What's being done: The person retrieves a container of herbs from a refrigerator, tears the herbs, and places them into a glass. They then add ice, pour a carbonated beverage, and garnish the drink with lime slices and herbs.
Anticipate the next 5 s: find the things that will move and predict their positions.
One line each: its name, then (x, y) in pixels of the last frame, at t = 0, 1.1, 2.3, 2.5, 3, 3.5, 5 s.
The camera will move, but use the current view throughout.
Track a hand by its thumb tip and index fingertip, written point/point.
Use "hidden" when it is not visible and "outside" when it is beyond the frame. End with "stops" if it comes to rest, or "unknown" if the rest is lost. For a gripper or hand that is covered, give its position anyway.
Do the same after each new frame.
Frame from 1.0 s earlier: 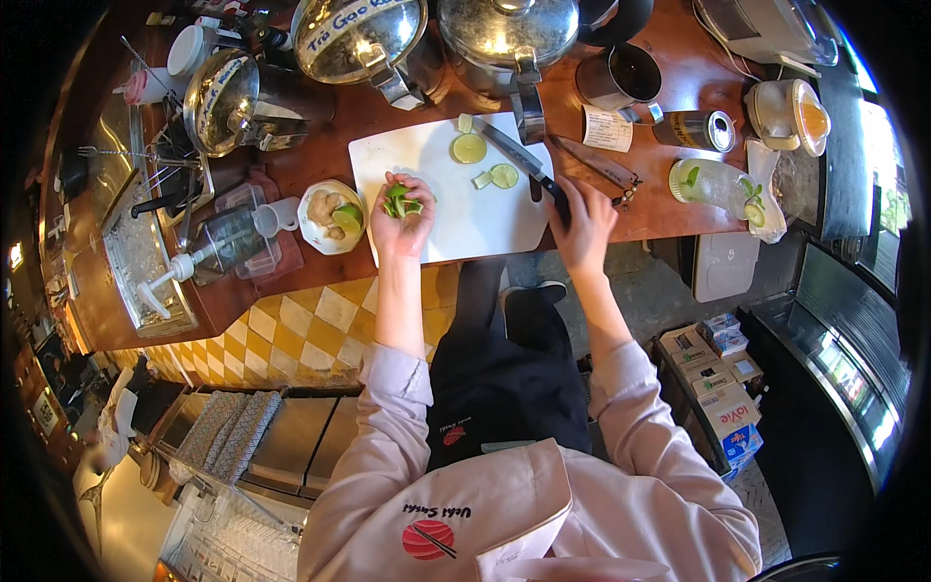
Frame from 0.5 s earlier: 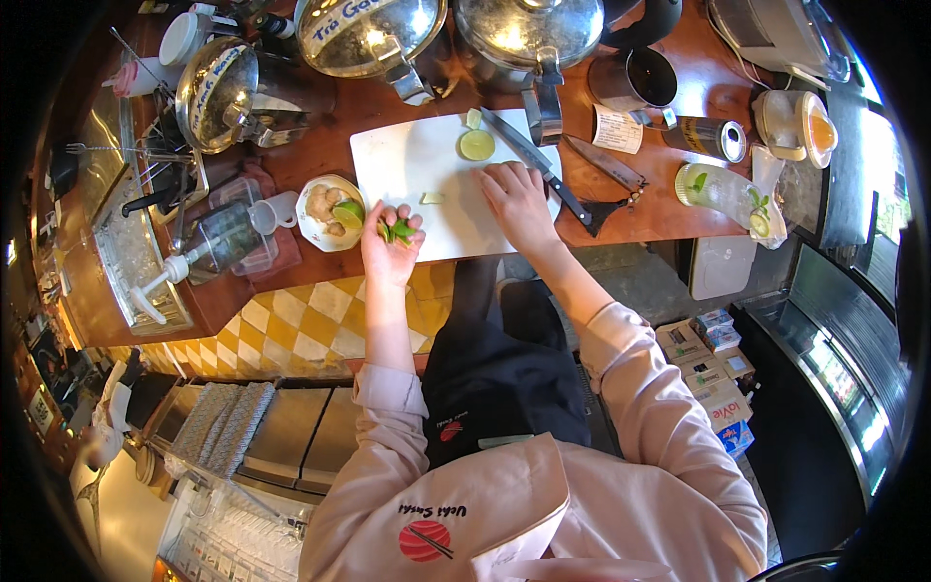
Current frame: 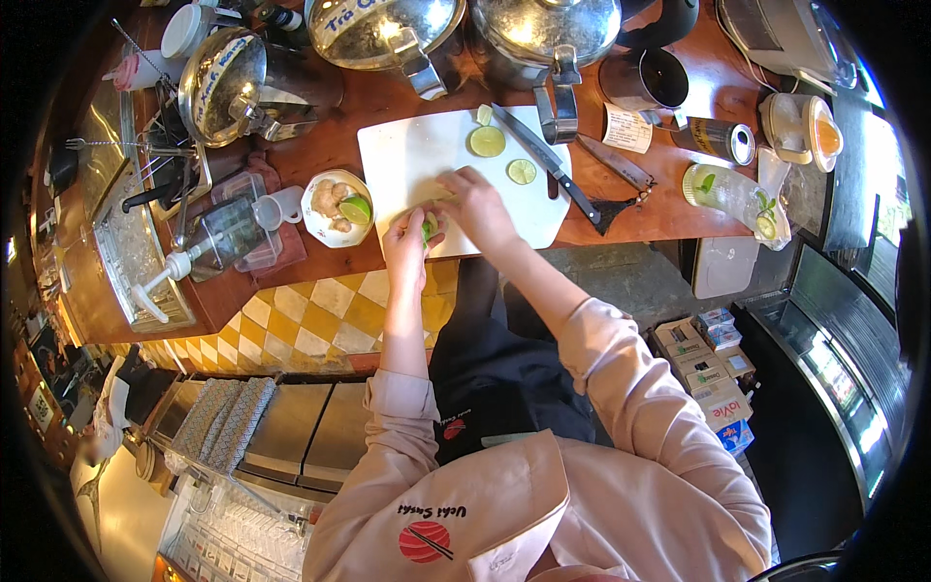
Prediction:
black-handled kitchen knife: (547, 162) (547, 162) (547, 162) (547, 162) (547, 162) (547, 162) (497, 394)
handful of green lime scraps: (426, 228) (426, 206) (726, 281) hidden hidden hidden hidden
white paper towel: hidden hidden (794, 204) (781, 192) (818, 284) (676, 399) (645, 378)
left hand: (417, 208)/(431, 205) (444, 190)/(461, 186) (774, 245)/(785, 227) (767, 198)/(764, 189) (859, 299)/(865, 293) (632, 394)/(621, 373) (577, 365)/(560, 326)
right hand: (444, 200)/(443, 185) (470, 170)/(468, 153) (726, 298)/(714, 281) (758, 280)/(743, 267) (767, 235)/(782, 216) (626, 242)/(625, 232) (653, 370)/(628, 340)

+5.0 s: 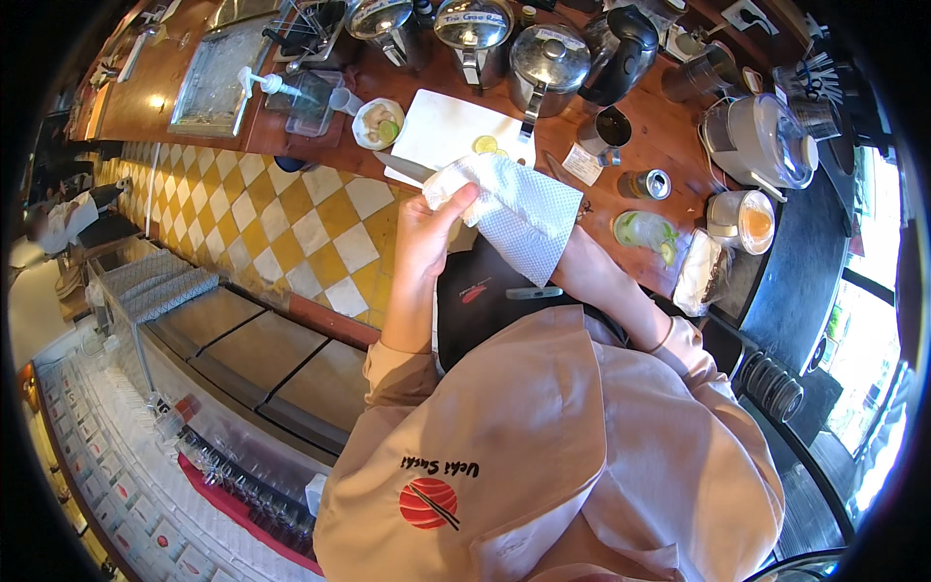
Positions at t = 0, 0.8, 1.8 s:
black-handled kitchen knife: (422, 173) (553, 177) (535, 166)
white paper towel: (509, 211) (362, 182) (398, 82)
left hand: (471, 192)/(472, 178) (330, 178)/(329, 165) (369, 91)/(372, 72)
right hand: (525, 258)/(512, 222) (597, 240)/(596, 222) (594, 216)/(560, 252)

